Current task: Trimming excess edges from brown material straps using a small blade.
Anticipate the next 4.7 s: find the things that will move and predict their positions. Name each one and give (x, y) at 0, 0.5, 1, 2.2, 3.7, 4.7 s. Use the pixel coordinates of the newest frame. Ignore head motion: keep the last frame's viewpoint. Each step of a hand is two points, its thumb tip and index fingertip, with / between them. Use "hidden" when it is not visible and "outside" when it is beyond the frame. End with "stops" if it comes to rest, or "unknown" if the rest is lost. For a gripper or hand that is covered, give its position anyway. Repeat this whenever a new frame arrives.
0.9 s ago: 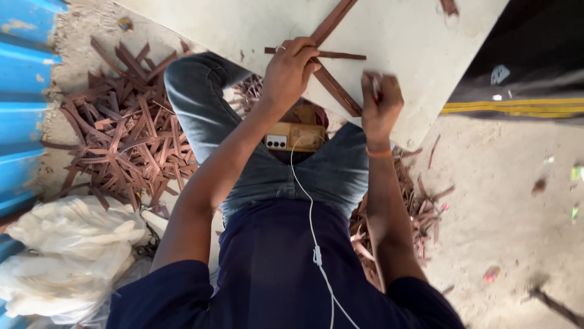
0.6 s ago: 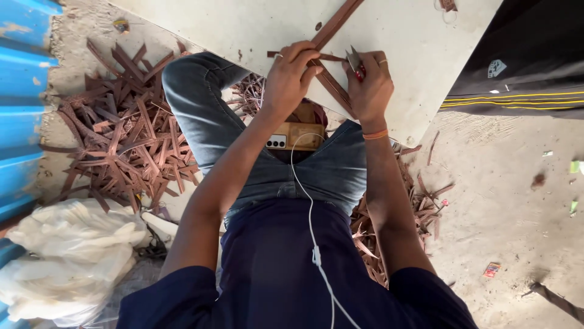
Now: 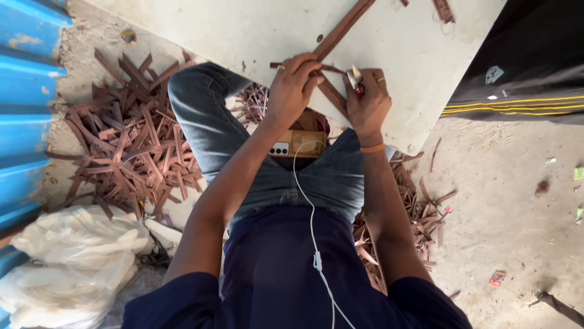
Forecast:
small red-handled snips: (356, 81) (359, 82) (358, 81) (349, 90) (333, 87) (335, 86)
left hand: (322, 78)/(316, 67) (325, 78)/(320, 67) (324, 77)/(318, 66) (314, 75)/(314, 68) (317, 81)/(317, 76) (304, 70)/(307, 67)
right hand: (346, 76)/(356, 73) (351, 77)/(361, 74) (352, 78)/(360, 71) (325, 82)/(328, 72) (330, 86)/(343, 97) (325, 95)/(338, 97)

